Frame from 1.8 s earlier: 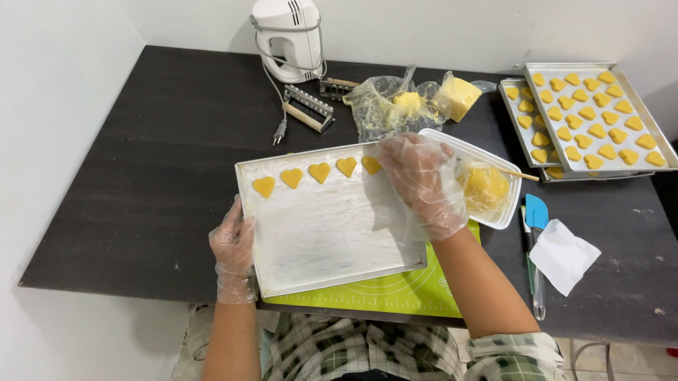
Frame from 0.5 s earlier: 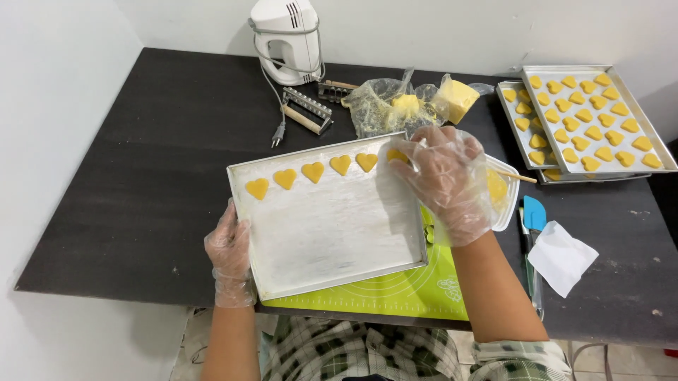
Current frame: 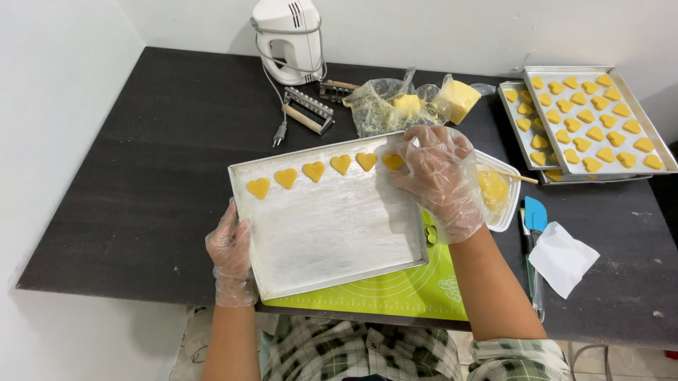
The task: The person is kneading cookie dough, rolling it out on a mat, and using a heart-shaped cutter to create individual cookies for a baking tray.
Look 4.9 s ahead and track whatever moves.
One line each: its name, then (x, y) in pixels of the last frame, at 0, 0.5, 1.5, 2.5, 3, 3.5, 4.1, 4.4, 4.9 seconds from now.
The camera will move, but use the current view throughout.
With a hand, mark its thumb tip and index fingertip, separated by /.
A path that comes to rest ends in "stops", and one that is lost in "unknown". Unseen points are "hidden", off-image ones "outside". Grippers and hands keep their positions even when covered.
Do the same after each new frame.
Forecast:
metal baking tray: (328, 216) (327, 216) (271, 179) (257, 190) (258, 188) (266, 191) stops
heart-shaped cookie cutter: (431, 235) (431, 235) (431, 235) (431, 235) (434, 233) (415, 230) (369, 234) stops
heart-shaped dough cookie: (393, 161) (392, 154) (295, 99) (283, 126) stops
left hand: (253, 224)/(237, 203) (253, 225)/(237, 203) (219, 218)/(198, 204) (216, 224)/(195, 211) (224, 236)/(188, 222) (383, 277)/(379, 234) (369, 276)/(354, 216) (368, 274)/(358, 222) (362, 262)/(363, 247)
right hand: (394, 174)/(396, 154) (397, 164)/(399, 146) (431, 180)/(429, 181) (367, 272)/(358, 229) (424, 235)/(426, 219) (396, 236)/(408, 212) (358, 246)/(366, 214) (370, 247)/(373, 216) (385, 248)/(377, 242)

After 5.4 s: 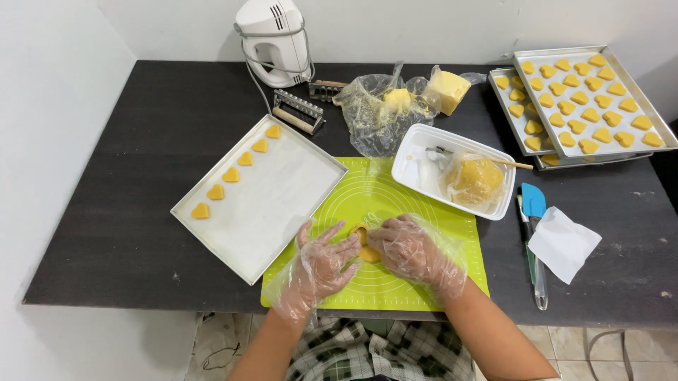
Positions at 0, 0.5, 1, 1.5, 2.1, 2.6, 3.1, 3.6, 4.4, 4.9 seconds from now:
heart-shaped cookie cutter: (362, 236) (361, 238) (363, 237) (360, 237) (362, 234) (365, 234) (381, 207) (388, 200) (385, 198) (383, 198)
left hand: (353, 262)/(359, 251) (354, 264)/(356, 252) (349, 253)/(353, 244) (348, 257)/(357, 253) (352, 256)/(360, 252) (355, 261)/(361, 250) (360, 218)/(355, 203) (383, 193)/(379, 186) (381, 200)/(377, 186) (376, 199)/(375, 184)
right hand: (376, 248)/(373, 247) (371, 251)/(374, 251) (367, 245)/(374, 241) (365, 246)/(368, 242) (367, 236)/(374, 235) (358, 242)/(362, 227) (375, 214)/(374, 192) (379, 208)/(386, 180) stops

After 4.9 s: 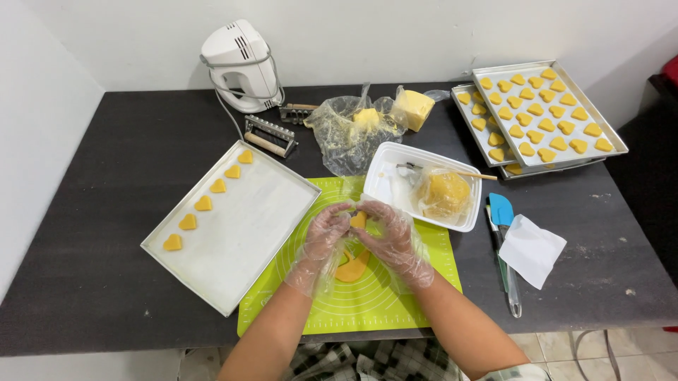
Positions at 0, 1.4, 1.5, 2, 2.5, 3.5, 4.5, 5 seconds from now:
heart-shaped dough cookie: (358, 220) (362, 220) (363, 219) (361, 219) (357, 220) (370, 210) (363, 214) (370, 210)
left hand: (351, 219)/(349, 204) (358, 224)/(351, 206) (360, 226)/(352, 207) (357, 224)/(348, 210) (349, 217)/(343, 207) (353, 217)/(346, 208) (351, 217)/(351, 209) (186, 251)/(175, 250)
right hand: (352, 226)/(360, 203) (352, 226)/(365, 202) (352, 225)/(366, 201) (352, 225)/(364, 202) (347, 229)/(355, 205) (362, 213)/(368, 200) (362, 212)/(362, 202) (367, 208)/(370, 194)

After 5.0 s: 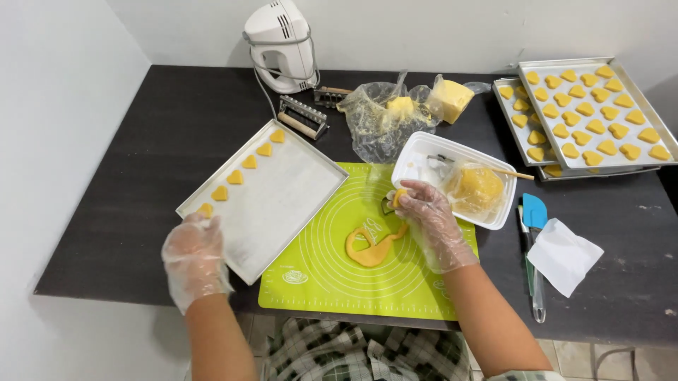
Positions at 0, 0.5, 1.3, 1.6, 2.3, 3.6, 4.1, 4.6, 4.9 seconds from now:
metal baking tray: (262, 199) (260, 197) (365, 174) (402, 190) (405, 196) (383, 185) (268, 166) (249, 185) (257, 185)
heart-shaped dough cookie: (278, 137) (278, 137) (414, 103) (445, 129) (452, 137) (435, 120) (284, 95) (265, 124) (274, 125)
heart-shaped dough cookie: (399, 198) (400, 195) (445, 166) (376, 175) hidden (335, 178) (227, 183) (215, 200) (226, 201)
left hand: (217, 221)/(208, 219) (196, 229)/(192, 228) (297, 185)/(282, 158) (327, 190)/(317, 166) (332, 193)/(323, 168) (312, 189)/(303, 164) (216, 200)/(193, 177) (201, 219)/(183, 193) (202, 214)/(187, 200)
right hand: (397, 196)/(401, 182) (396, 196)/(401, 181) (432, 166)/(443, 148) (370, 183)/(373, 166) (344, 183)/(342, 185) (428, 148)/(436, 140) (413, 182)/(415, 177) (377, 238)/(369, 216) (370, 304)/(360, 251)

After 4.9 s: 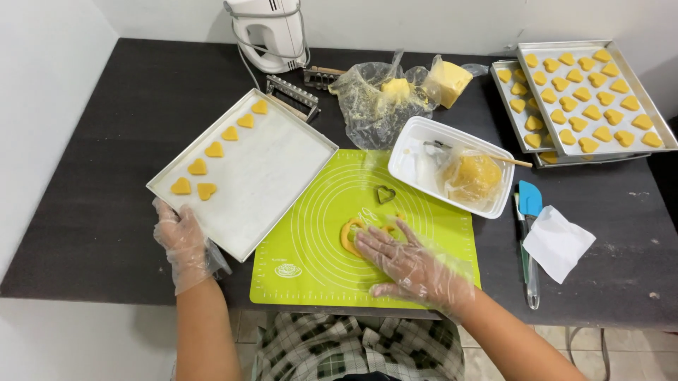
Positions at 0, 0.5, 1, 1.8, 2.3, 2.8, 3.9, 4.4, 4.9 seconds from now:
heart-shaped cookie cutter: (385, 195) (385, 195) (385, 195) (385, 195) (385, 194) (392, 209) (369, 248) stops
left hand: (184, 205)/(167, 190) (202, 206)/(164, 200) (278, 203)/(256, 176) (367, 291)/(370, 239) (370, 301)/(380, 245) (369, 294)/(371, 236) (352, 274)/(364, 254) stops
right hand: (367, 296)/(356, 242) (373, 302)/(355, 240) (373, 300)/(359, 242) (380, 277)/(368, 231) (386, 211)/(371, 190) (389, 215)/(382, 194) (374, 263)/(366, 237) (381, 257)/(370, 242) (374, 252)/(368, 243)

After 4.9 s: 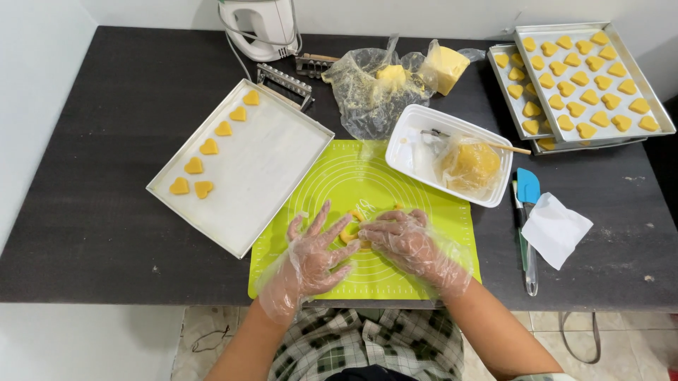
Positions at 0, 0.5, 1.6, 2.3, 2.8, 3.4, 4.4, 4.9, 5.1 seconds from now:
heart-shaped cookie cutter: (367, 241) (366, 242) (365, 243) (366, 242) (363, 241) (364, 241) (358, 231) (358, 218) (360, 222)
left hand: (346, 265)/(361, 248) (345, 263)/(358, 249) (342, 264)/(357, 248) (346, 263)/(360, 248) (346, 258)/(349, 236) (348, 257)/(350, 234) (352, 259)/(347, 232) (355, 230)/(355, 218) (357, 229)/(358, 217)
right hand: (371, 243)/(364, 235) (375, 242)/(364, 229) (369, 245)/(360, 233) (370, 245)/(365, 235) (365, 246)/(362, 236) (363, 248)/(367, 238) (361, 225)/(357, 216) (360, 222)/(365, 215) (373, 232)/(373, 219)

